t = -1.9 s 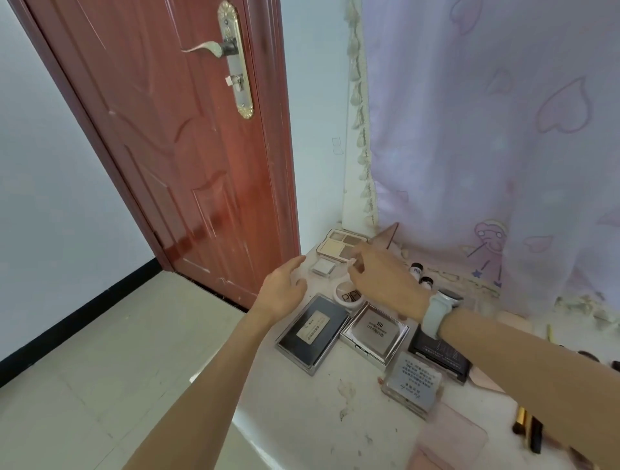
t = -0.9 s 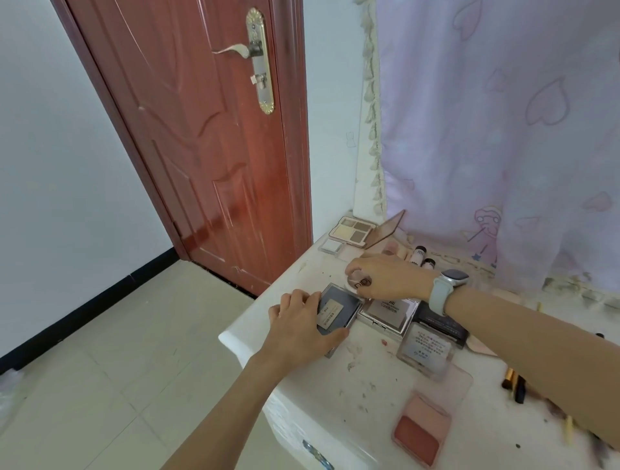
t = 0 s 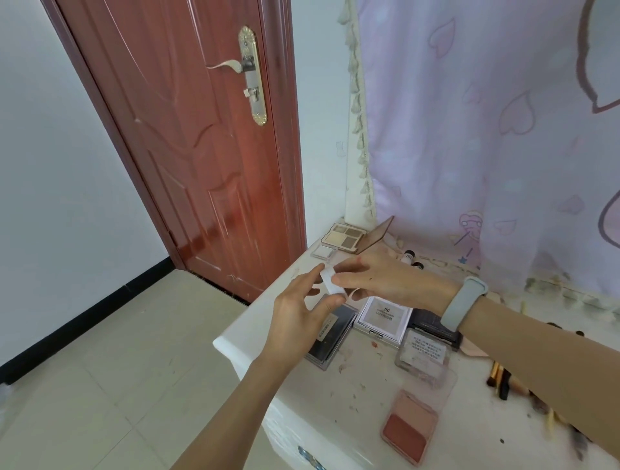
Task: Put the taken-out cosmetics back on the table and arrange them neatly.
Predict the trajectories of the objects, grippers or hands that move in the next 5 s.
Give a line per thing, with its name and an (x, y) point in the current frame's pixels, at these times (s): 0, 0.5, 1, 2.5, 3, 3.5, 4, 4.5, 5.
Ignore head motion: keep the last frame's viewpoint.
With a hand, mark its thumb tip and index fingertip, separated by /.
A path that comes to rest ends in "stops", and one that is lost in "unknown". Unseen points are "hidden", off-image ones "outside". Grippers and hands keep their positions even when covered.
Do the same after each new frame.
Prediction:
small round concealer pot: (329, 283) (325, 282) (298, 278) (313, 265) stops
round clear pot lid: (335, 281) (329, 280) (354, 265) hidden hidden hidden hidden hidden (336, 277)
black rectangular powder compact: (330, 333) (330, 333) (330, 333) (299, 308) (299, 279) (309, 289) (320, 296) (305, 302) (290, 306)
left hand: (342, 294)/(329, 260) (341, 299)/(321, 259) (312, 287)/(292, 260) (272, 293)/(275, 287) (273, 258)/(284, 262) (298, 255)/(288, 244) (309, 260)/(300, 252) (281, 260)/(298, 276) (281, 276)/(283, 296)
right hand: (329, 278)/(321, 278) (328, 283)/(321, 278) (344, 274)/(337, 252) (296, 325)/(295, 288) (312, 266)/(307, 259) (314, 279)/(328, 294) (324, 287)/(335, 297) (331, 278)/(337, 288) (313, 297)/(306, 293)

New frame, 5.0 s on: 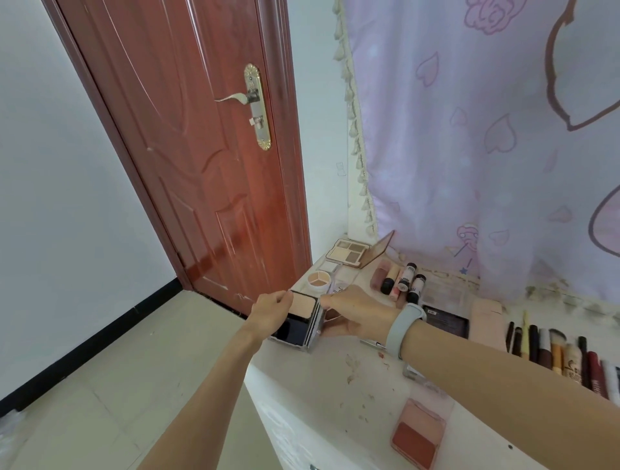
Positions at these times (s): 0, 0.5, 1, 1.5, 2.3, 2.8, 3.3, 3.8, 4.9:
silver square mirrored compact: (374, 342) (374, 342) (373, 326) (343, 341) (366, 416) (350, 410) (360, 402) (357, 384) (347, 354)
left hand: (288, 291)/(291, 311) (280, 301)/(285, 295) (284, 349)/(259, 320) (281, 322)/(277, 312) (352, 357)/(328, 339) (344, 359)/(338, 357) (332, 357)/(341, 360) (346, 383)/(341, 358) (342, 369)/(333, 346)
right hand: (320, 310)/(313, 306) (346, 289)/(345, 288) (359, 330)/(355, 293) (348, 286)/(349, 279) (364, 362)/(350, 358) (356, 363)/(353, 360) (368, 345)/(378, 355) (359, 316)/(371, 328) (377, 283)/(373, 293)

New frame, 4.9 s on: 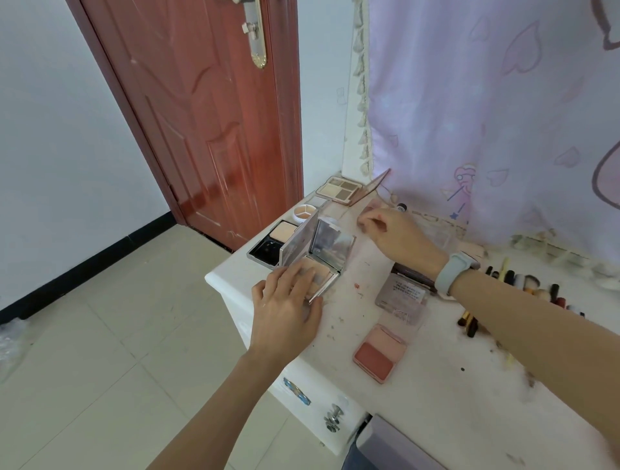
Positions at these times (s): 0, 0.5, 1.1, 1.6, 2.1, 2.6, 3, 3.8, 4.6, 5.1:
silver square mirrored compact: (316, 269) (317, 265) (321, 260) (332, 262) stops
frosted pink lip gloss tube: hidden hidden hidden (381, 194) (388, 166) (385, 149) (380, 212) (347, 274) (319, 269) (338, 292)
pink lip gloss cap with wand: hidden hidden hidden (409, 189) (414, 173) (400, 178) (395, 205) (372, 257) (394, 234) (356, 284)
left hand: (316, 294)/(311, 275) (321, 296)/(325, 275) (324, 291)/(330, 269) (400, 191)/(393, 179) (411, 149)/(399, 155) (396, 155)/(404, 168) (393, 216)/(386, 216) (349, 255)/(358, 281) (318, 270)/(328, 260) (348, 297)/(340, 281)
right hand: (363, 218)/(358, 229) (369, 223)/(361, 221) (387, 210)/(380, 205) (413, 160)/(407, 186) (427, 151)/(423, 175) (404, 167)/(398, 170) (402, 170)/(394, 196) (369, 259)/(355, 242) (386, 236)/(389, 233) (356, 292)/(348, 281)

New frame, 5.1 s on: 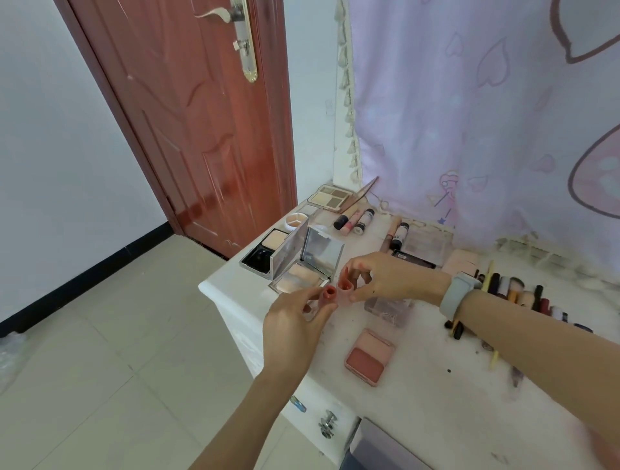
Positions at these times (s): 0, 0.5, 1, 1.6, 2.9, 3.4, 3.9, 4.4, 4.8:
frosted pink lip gloss tube: (327, 298) (326, 294) (326, 295) (325, 296) (314, 298) (319, 294) stops
pink lip gloss cap with wand: (346, 290) (340, 290) (335, 285) (331, 286) (337, 279) (337, 290) stops
left hand: (337, 303)/(329, 287) (335, 298)/(322, 285) (337, 306)/(319, 286) (334, 300)/(323, 288) (324, 303)/(316, 291) (330, 300)/(319, 288) (331, 303)/(318, 289) (303, 301)/(291, 283) (268, 305)/(248, 284)
right hand: (345, 297)/(338, 287) (343, 298)/(332, 286) (347, 293)/(336, 278) (328, 287)/(329, 288) (338, 283)/(329, 279) (339, 298)/(328, 286) (338, 297)/(326, 284) (353, 260)/(348, 260) (354, 222)/(336, 216)

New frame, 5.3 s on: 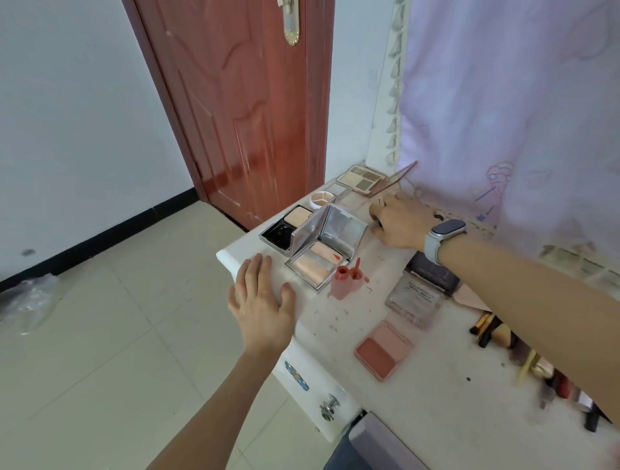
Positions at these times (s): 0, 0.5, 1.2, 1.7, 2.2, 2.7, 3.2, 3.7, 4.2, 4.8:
cream lip gloss tube: hidden hidden (462, 255) (412, 309) (359, 319) (307, 298) (304, 297) (319, 294) stops
black lip gloss cap with wand: (386, 208) (404, 209) (500, 235) (437, 295) (383, 310) (402, 251) (360, 300) (347, 307) stops
left hand: (283, 282)/(266, 255) (283, 283)/(268, 259) (484, 261)/(432, 242) (405, 299)/(391, 301) (352, 307)/(342, 329) (313, 294)/(320, 298) (313, 302)/(308, 290) (325, 300)/(324, 288) (323, 301)/(315, 285) (281, 279)/(265, 259)
right hand: (374, 223)/(379, 217) (407, 204)/(405, 204) (470, 188)/(468, 228) (419, 243)/(402, 266) (369, 297)/(352, 284) (399, 253)/(386, 240) (353, 293)/(356, 284) (342, 298)/(350, 292) (342, 301)/(348, 287) (391, 231)/(391, 225)

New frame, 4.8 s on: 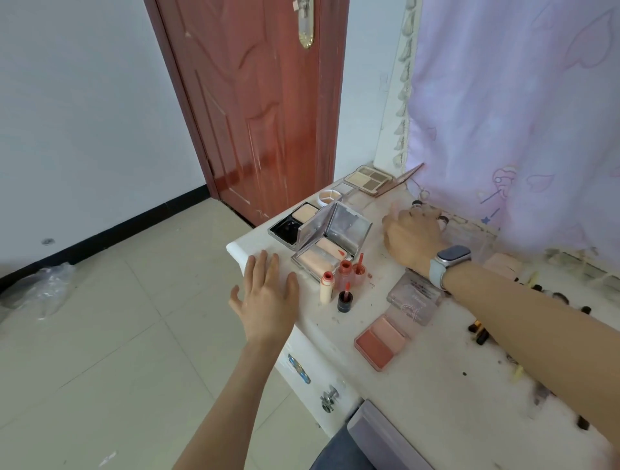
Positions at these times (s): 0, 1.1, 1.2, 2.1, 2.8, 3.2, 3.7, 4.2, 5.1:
pink and silver lipstick: hidden (409, 227) (409, 231) (427, 231) (369, 293) stops
pale pink lipstick cap: hidden (396, 234) (395, 240) (304, 287) (347, 313) (352, 309) stops
white tube with black ends: (416, 214) (416, 214) (416, 214) (416, 214) (416, 214) (416, 214) (416, 214) (413, 213) (404, 210)
left hand: (287, 272)/(273, 253) (407, 236)/(392, 246) (409, 244)/(387, 251) (317, 280)/(314, 281) (356, 314)/(353, 308) (359, 310)/(355, 306) (319, 308)/(313, 296) (288, 282)/(276, 265) (437, 220)/(410, 201)
right hand: (396, 230)/(396, 225) (412, 203)/(417, 214) (409, 209)/(417, 221) (412, 249)/(407, 239) (361, 303)/(372, 294) (360, 304)/(369, 293) (420, 225)/(412, 226) (409, 217)/(405, 208) (422, 186)/(435, 196)

